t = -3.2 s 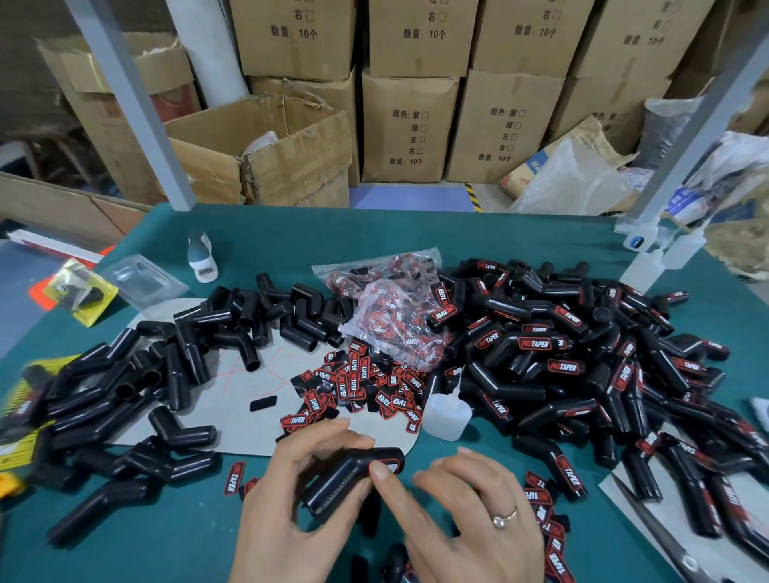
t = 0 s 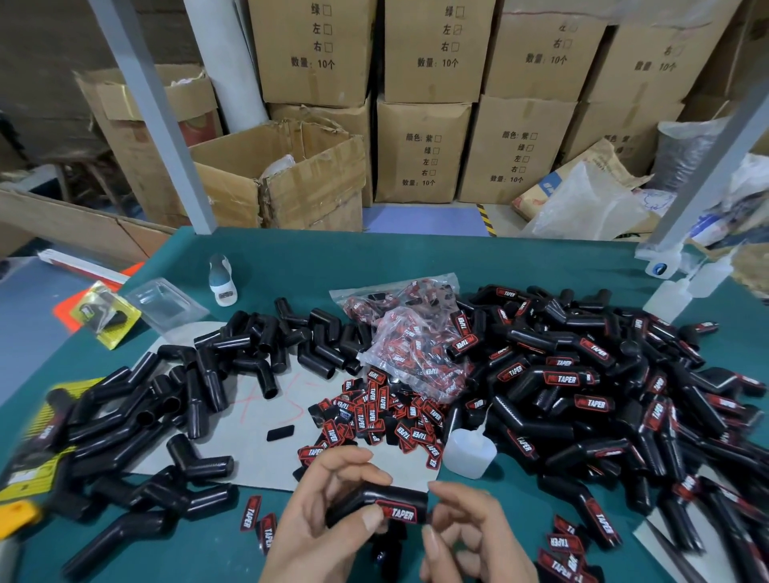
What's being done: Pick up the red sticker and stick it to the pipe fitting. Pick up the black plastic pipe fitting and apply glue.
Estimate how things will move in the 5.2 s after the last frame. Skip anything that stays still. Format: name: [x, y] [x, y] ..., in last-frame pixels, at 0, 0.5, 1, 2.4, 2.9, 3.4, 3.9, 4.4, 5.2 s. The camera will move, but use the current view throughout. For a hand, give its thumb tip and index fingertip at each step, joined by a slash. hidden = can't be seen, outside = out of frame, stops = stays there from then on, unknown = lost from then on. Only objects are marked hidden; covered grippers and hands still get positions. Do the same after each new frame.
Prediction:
black elbow pipe fitting with red sticker: hidden [391, 518] [393, 512] [400, 521] [398, 524] [407, 533] [522, 491] [522, 493] hidden
plain black elbow pipe fitting: [193, 465] [193, 465] [193, 465] [193, 465] [193, 465] [193, 465] [193, 465] [193, 465] [230, 413]

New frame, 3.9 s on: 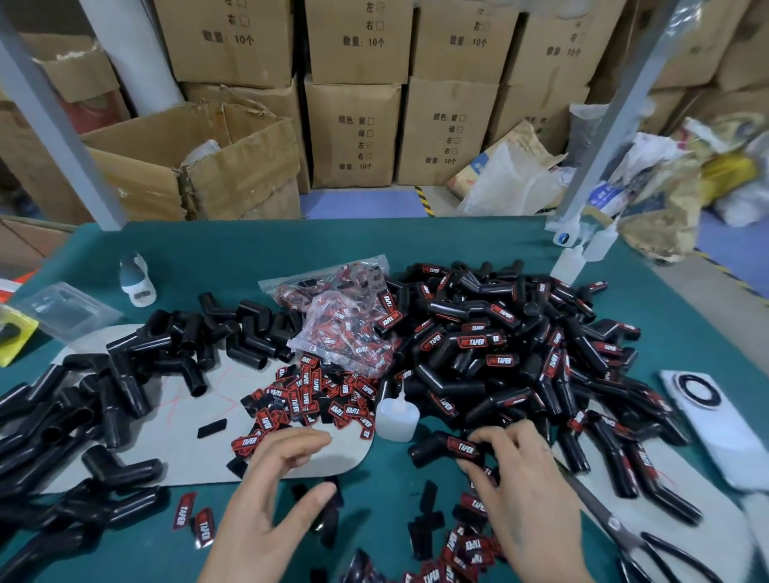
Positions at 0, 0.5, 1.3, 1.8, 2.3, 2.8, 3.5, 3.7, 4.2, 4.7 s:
plain black elbow pipe fitting: [115, 474] [115, 474] [145, 415] [285, 466] [275, 440] [286, 443] [277, 440] [269, 438] [291, 447] [288, 443]
white plastic glue bottle: [396, 418] [396, 418] [394, 420] [399, 440] [430, 423] [433, 421] [410, 432] [410, 429] [422, 432] [420, 441]
left hand: [335, 490]/[331, 443] [256, 435]/[265, 416] [165, 409]/[159, 414] [290, 451]/[315, 418] [279, 439]/[289, 398] [295, 447]/[292, 443] [286, 451]/[302, 428] [280, 448]/[287, 402] [297, 460]/[298, 407] [295, 458]/[298, 417]
right hand: [451, 470]/[465, 445] [458, 456]/[460, 447] [384, 431]/[390, 405] [399, 448]/[388, 417] [423, 435]/[409, 408] [428, 431]/[415, 404] [408, 450]/[404, 411] [404, 462]/[401, 414] [404, 457]/[420, 420] [398, 458]/[411, 428]

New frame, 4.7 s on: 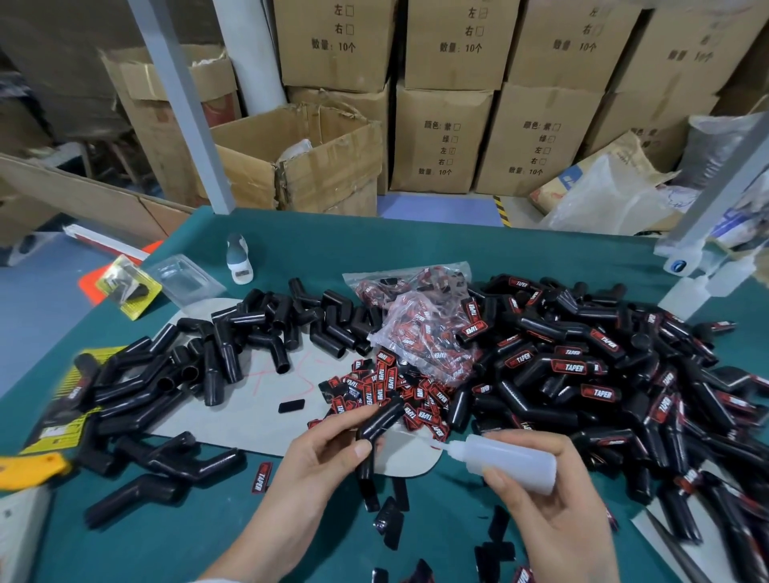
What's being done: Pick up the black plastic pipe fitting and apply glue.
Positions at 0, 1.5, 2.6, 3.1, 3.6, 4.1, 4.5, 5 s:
left hand: [370, 451]/[375, 411] [386, 456]/[381, 414] [386, 458]/[381, 415] stops
right hand: [480, 475]/[497, 447] [471, 480]/[492, 452] [476, 491]/[489, 459] [475, 493]/[488, 462] [472, 489]/[490, 454] [477, 486]/[494, 455] [478, 486]/[496, 455] [485, 486]/[499, 454]

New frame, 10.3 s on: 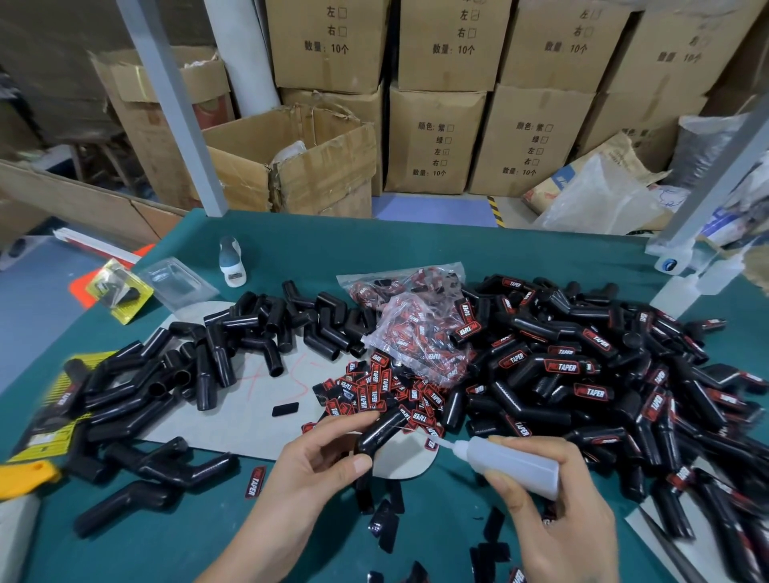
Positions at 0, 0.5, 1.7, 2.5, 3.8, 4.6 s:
right hand: [484, 479]/[504, 453] [484, 481]/[504, 449] [490, 482]/[500, 452] [498, 476]/[509, 442] stops

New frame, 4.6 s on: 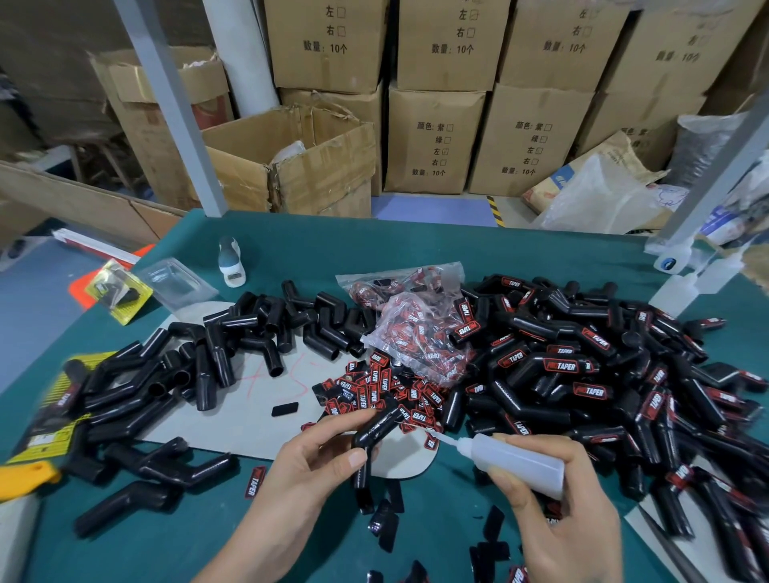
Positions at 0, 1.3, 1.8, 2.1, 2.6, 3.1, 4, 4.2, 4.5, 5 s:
white plastic glue bottle: [514, 464] [510, 466] [505, 467] [504, 468] [513, 465] [514, 464] [500, 470] stops
right hand: [494, 476]/[509, 442] [479, 478]/[503, 449] [490, 481]/[500, 449] [488, 480]/[499, 449] [485, 476]/[508, 448] [485, 475]/[507, 449] [486, 484]/[496, 453] stops

